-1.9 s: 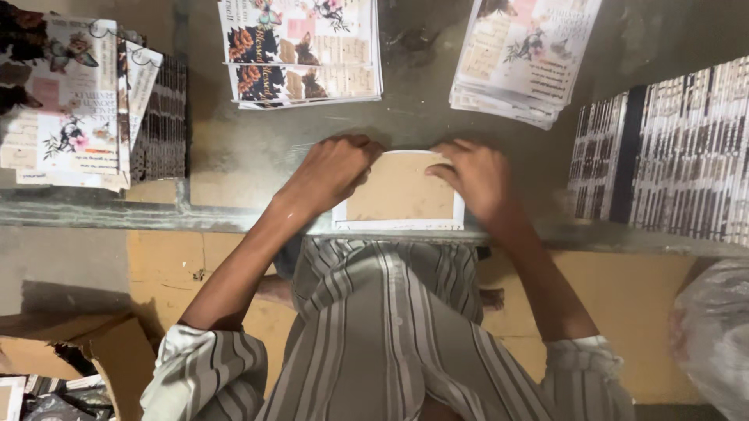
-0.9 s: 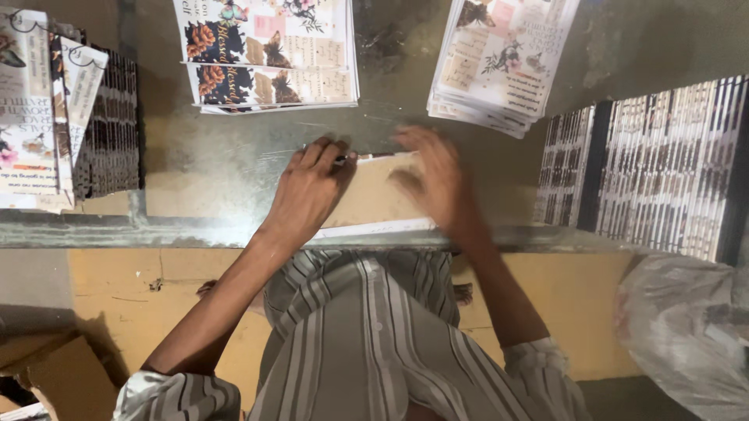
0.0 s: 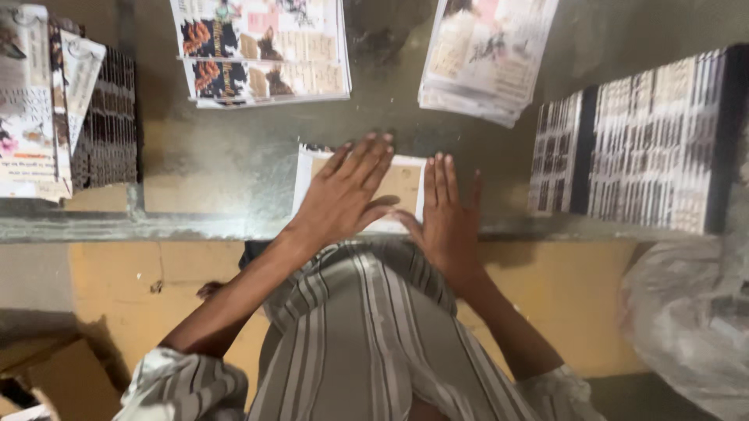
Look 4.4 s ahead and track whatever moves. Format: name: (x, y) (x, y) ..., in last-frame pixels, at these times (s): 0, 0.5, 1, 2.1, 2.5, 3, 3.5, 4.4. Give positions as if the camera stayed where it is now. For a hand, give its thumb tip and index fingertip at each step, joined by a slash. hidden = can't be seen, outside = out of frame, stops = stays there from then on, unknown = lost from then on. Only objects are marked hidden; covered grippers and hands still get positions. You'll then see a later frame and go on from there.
cardboard cover wrapped in butterfly-print paper: (360, 189) (359, 188) (380, 179) (376, 167) (377, 170) (367, 195) (368, 193) (362, 191)
left hand: (389, 206)/(375, 151) (336, 157)/(319, 127) (364, 152)/(370, 161) (358, 101)/(358, 106) (356, 108)/(362, 108) (355, 163)/(362, 120) (362, 131)/(369, 125) (392, 112)/(371, 87)
right hand: (393, 214)/(435, 162) (347, 229)/(391, 157) (408, 165)/(441, 118) (418, 118)/(413, 111) (420, 114)/(411, 109) (398, 153)/(400, 141) (374, 180)/(386, 124) (354, 216)/(425, 141)

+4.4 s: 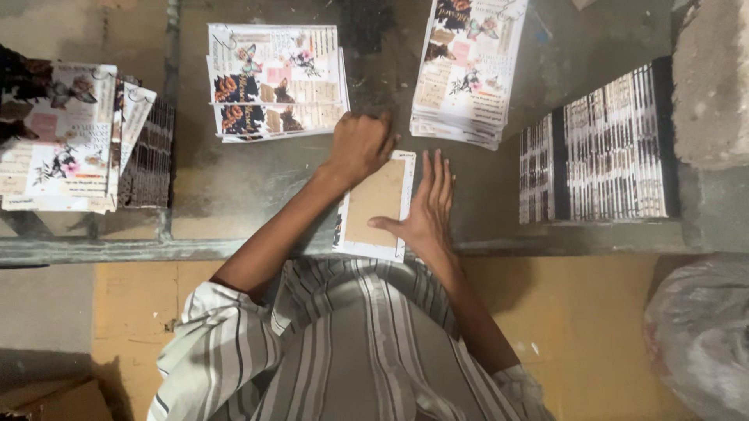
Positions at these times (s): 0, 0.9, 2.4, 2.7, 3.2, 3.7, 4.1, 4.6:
cardboard cover wrapped in butterfly-print paper: (376, 203) (386, 199) (374, 203) (373, 209) (371, 216) (350, 206) (361, 218) (45, 133)
left hand: (401, 134)/(382, 116) (332, 171)/(347, 167) (354, 187)/(365, 162) (352, 194)/(368, 177) (399, 148)/(407, 117) (407, 134)/(419, 106) (402, 174)/(387, 175) outside/(12, 210)
right hand: (369, 225)/(430, 155) (399, 190)/(398, 171) (382, 196)/(388, 153) (381, 208)/(381, 164) (378, 204)/(388, 175) (355, 208)/(428, 161) (367, 252)/(418, 182) (360, 191)/(376, 149)

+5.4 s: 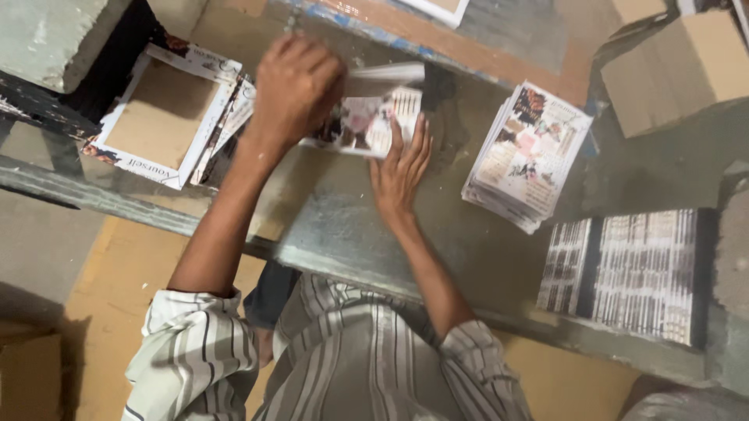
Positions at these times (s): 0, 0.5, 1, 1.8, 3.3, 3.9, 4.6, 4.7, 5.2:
cardboard cover wrapped in butterfly-print paper: (365, 84) (367, 252) (390, 235) (392, 226) (387, 227) (418, 223) (417, 232) (421, 239) (398, 262)
left hand: (336, 89)/(333, 79) (368, 235)/(370, 220) (363, 206)/(381, 195) (374, 213)/(386, 202) (386, 185)/(363, 189) (382, 178)/(394, 193) (387, 190)/(404, 206) (391, 196)/(404, 203) (386, 256)/(417, 241)
right hand: (366, 159)/(400, 119) (401, 244)/(402, 224) (419, 223)/(419, 205) (396, 228)/(399, 193) (381, 250)/(461, 212) (435, 256)/(435, 241) (424, 269)/(431, 250) (428, 270)/(438, 253) (427, 266)/(431, 236)

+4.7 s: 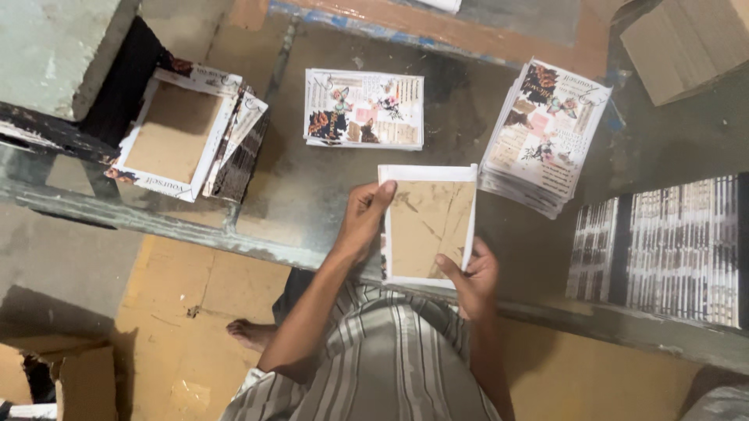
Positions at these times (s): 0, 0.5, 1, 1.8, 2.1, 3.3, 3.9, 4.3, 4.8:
cardboard cover wrapped in butterfly-print paper: (428, 227) (407, 252) (409, 219) (405, 210) (399, 210) (417, 211) (407, 218) (402, 222) (405, 216)
left hand: (391, 184)/(407, 192) (393, 246)/(424, 229) (398, 194)/(406, 184) (390, 207)/(399, 195) (394, 215)/(397, 195) (390, 213)/(396, 211) (385, 168)/(403, 181) (389, 169)/(407, 182) (389, 169)/(406, 173)
right hand: (438, 257)/(448, 240) (435, 253)/(438, 222) (446, 211)/(444, 188) (418, 217)/(412, 192) (413, 225)/(442, 182) (444, 221)/(468, 191) (445, 216)/(434, 204) (431, 233)/(433, 190) (455, 178)/(439, 179)

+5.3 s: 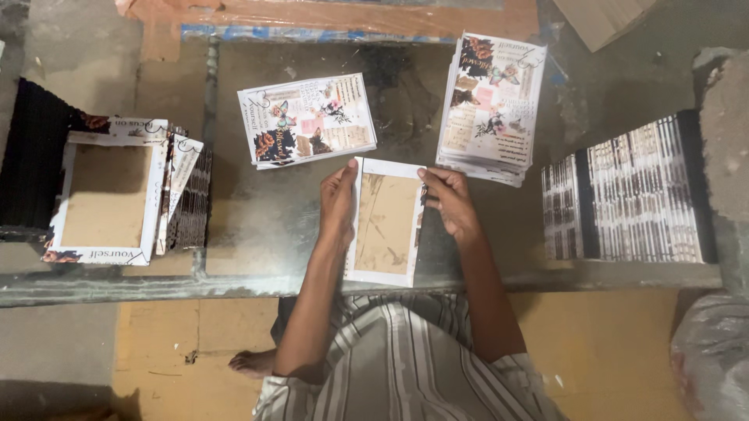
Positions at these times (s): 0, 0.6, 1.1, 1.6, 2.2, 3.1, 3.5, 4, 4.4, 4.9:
cardboard cover wrapped in butterfly-print paper: (386, 222) (384, 225) (384, 239) (381, 234) (383, 230) (373, 238) (372, 234) (422, 227) (399, 243) (399, 247)
left hand: (354, 165)/(370, 176) (362, 173)/(367, 174) (367, 209)/(369, 170) (366, 212)/(379, 196) (414, 151)/(416, 127) (406, 147)/(394, 132) (407, 181)/(378, 188) (369, 251)/(378, 226) (366, 194)/(382, 213) (373, 203)/(388, 207)
right hand: (421, 174)/(415, 177) (417, 185)/(413, 175) (414, 191)/(406, 184) (391, 217)/(383, 184) (391, 211)/(407, 187) (380, 221)/(437, 186) (380, 261)/(438, 205) (440, 222)/(464, 186) (449, 205)/(427, 207) (439, 213)/(428, 210)

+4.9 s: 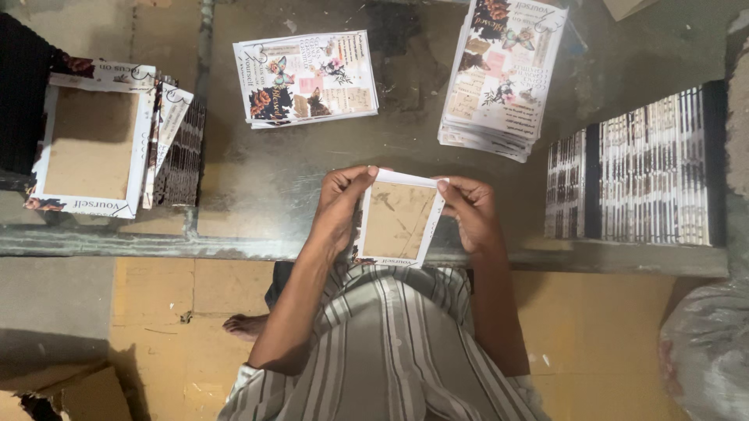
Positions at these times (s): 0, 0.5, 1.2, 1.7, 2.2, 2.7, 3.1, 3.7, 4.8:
cardboard cover wrapped in butterfly-print paper: (399, 219) (402, 225) (388, 225) (383, 229) (382, 226) (382, 223) (381, 226) (368, 236) (76, 132)
left hand: (375, 171)/(390, 176) (379, 196)/(388, 183) (363, 188)/(372, 179) (374, 216)/(385, 180) (371, 181)/(381, 167) (421, 159)/(418, 148) (415, 113)/(412, 92) (403, 166)/(401, 149) (192, 195)/(137, 142)
right hand: (443, 186)/(432, 182) (434, 189)/(430, 180) (421, 193)/(418, 175) (411, 198)/(405, 188) (394, 219)/(392, 176) (397, 216)/(406, 191) (391, 219)/(442, 167) (381, 221)/(433, 169) (451, 223)/(472, 209)

